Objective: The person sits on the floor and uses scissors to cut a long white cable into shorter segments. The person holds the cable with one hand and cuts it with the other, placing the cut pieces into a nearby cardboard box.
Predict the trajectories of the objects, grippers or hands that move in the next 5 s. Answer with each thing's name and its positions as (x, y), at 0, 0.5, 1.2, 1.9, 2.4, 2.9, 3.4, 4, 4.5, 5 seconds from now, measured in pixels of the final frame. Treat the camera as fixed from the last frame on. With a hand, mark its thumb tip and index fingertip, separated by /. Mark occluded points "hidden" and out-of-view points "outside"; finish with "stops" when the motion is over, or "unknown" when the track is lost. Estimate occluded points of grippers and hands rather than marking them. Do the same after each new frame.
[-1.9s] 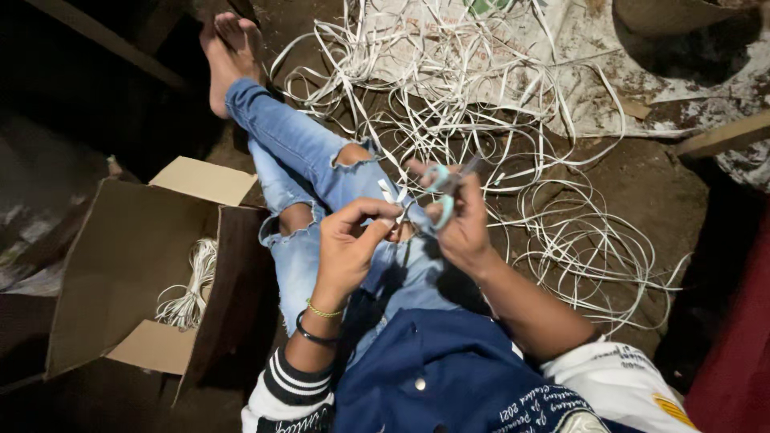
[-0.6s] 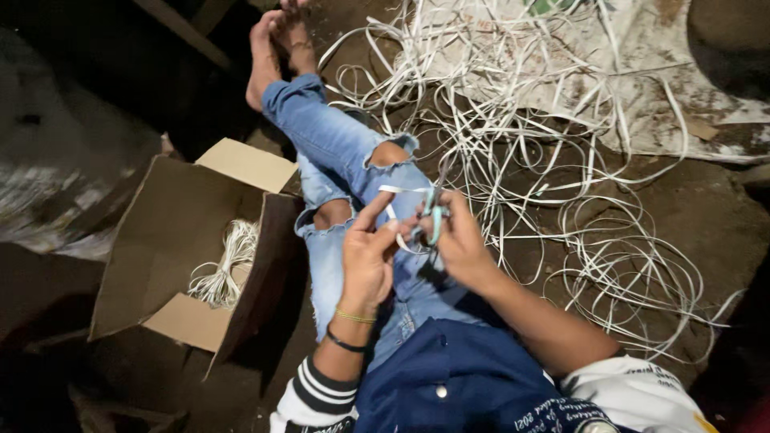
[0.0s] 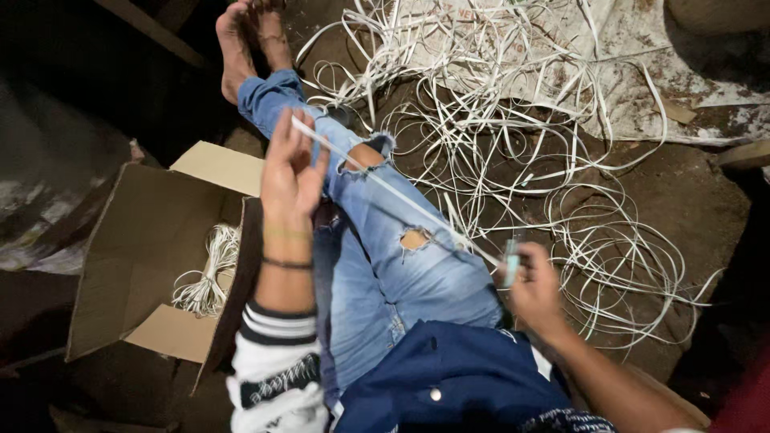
scissors with light blue handles: (511, 257) (627, 311) (638, 303) (610, 265) (577, 234) (514, 242) (484, 253) (483, 255) (462, 263) (466, 260)
long flat white cable: (391, 190) (378, 107) (295, 175) (305, 204) (391, 219) (334, 178) (355, 214) (306, 213) (332, 208) (309, 210)
right hand: (506, 268)/(511, 251) (618, 309)/(632, 313) (629, 279)/(650, 285) (603, 256)/(599, 260) (563, 256)/(554, 233) (502, 261)/(503, 245) (472, 271)/(477, 257) (474, 271)/(479, 257) (459, 274)/(464, 261) (456, 275)/(456, 254)

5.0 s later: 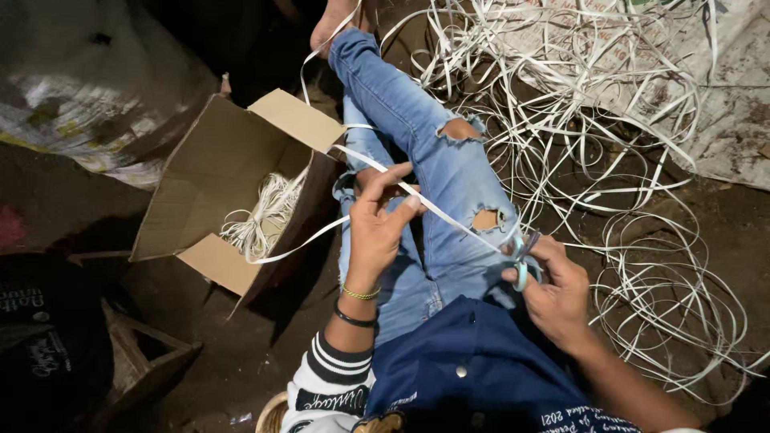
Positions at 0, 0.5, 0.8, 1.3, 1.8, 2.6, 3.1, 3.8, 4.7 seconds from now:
scissors with light blue handles: (522, 255) (492, 275) (491, 280) (481, 277) (478, 284) (483, 284) (476, 277) (479, 281) (482, 281)
long flat white cable: (378, 166) (396, 150) (407, 130) (388, 133) (388, 137) (394, 136) (393, 136) (400, 153) (401, 156)
left hand: (415, 199)/(407, 170) (426, 200)/(419, 164) (436, 197)/(436, 170) (425, 203)/(411, 157) (428, 210)/(413, 156) (435, 214)/(420, 158) (441, 217)/(424, 165) (437, 216)/(428, 181) (439, 218)/(432, 185)
right hand: (507, 268)/(513, 247) (493, 299)/(489, 283) (513, 321)/(479, 288) (483, 300)/(477, 287) (481, 305)/(479, 295) (482, 307)/(477, 285) (469, 304)/(473, 279) (471, 305)/(478, 287) (478, 313)/(486, 291)

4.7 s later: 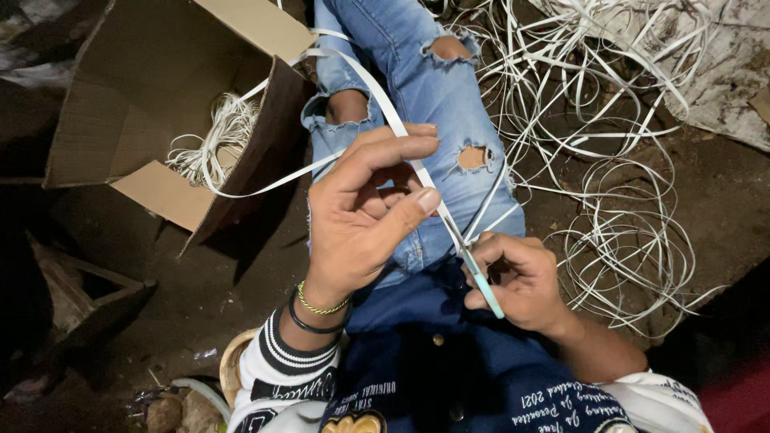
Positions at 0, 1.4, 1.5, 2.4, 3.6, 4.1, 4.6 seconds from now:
long flat white cable: (383, 102) (375, 112) (379, 116) (367, 100) (380, 107) (374, 98) (376, 98)
left hand: (433, 199)/(427, 153) (423, 198)/(419, 163) (427, 203)/(423, 167) (408, 179)/(401, 144) (431, 199)/(422, 156) (418, 183)/(409, 142) (424, 183)/(416, 142)
right hand: (465, 304)/(475, 276) (456, 298)/(468, 272) (457, 300)/(465, 271) (456, 294)/(468, 270) (461, 294)/(469, 266) (460, 287)/(470, 263) (461, 288)/(467, 258)

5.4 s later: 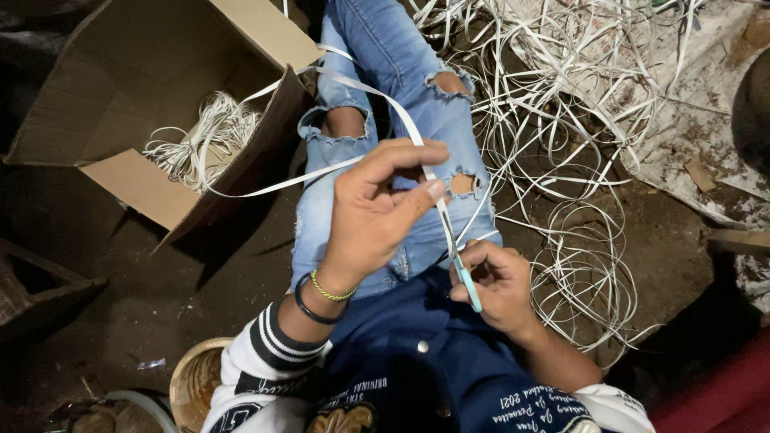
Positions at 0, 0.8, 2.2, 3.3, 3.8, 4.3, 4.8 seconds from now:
long flat white cable: (403, 115) (405, 117) (412, 126) (412, 130) (415, 130) (404, 122) (414, 127)

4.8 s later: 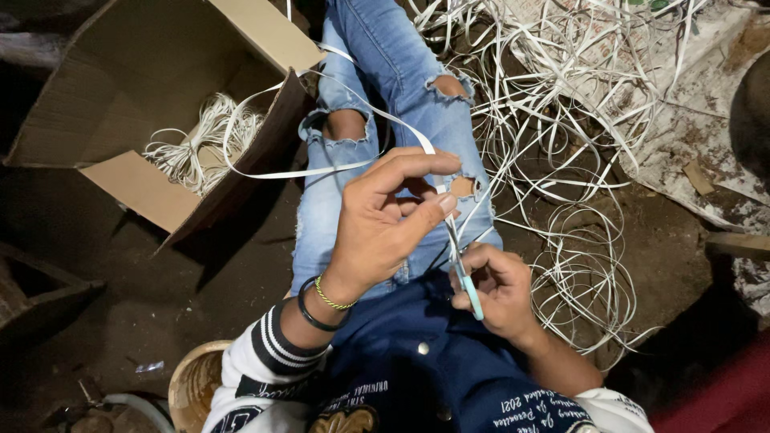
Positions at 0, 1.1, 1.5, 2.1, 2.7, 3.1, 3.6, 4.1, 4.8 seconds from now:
long flat white cable: (416, 133) (402, 125) (421, 139) (411, 132) (418, 134) (409, 127) (414, 135) (409, 129) (416, 137)
left hand: (450, 204)/(452, 167) (439, 191)/(436, 153) (454, 208)/(456, 172) (445, 196)/(447, 160) (451, 199)/(456, 165) (447, 194)/(449, 158) (447, 200)/(450, 165) (443, 191)/(445, 155) (453, 206)/(456, 169)

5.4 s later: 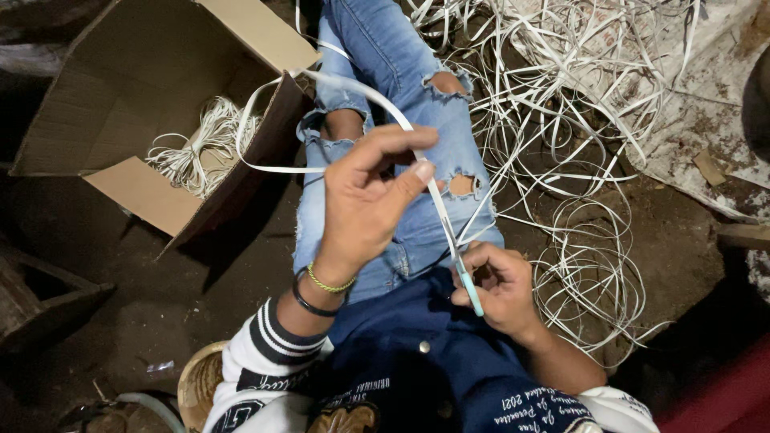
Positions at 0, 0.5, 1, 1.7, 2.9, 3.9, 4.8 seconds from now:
long flat white cable: (392, 111) (394, 113) (397, 115) (400, 125) (400, 130) (400, 119) (410, 110)
left hand: (430, 175)/(430, 146) (434, 184)/(429, 138) (436, 186)/(431, 138) (440, 196)/(436, 151) (438, 199)/(435, 155) (440, 194)/(437, 148) (450, 206)/(451, 164)

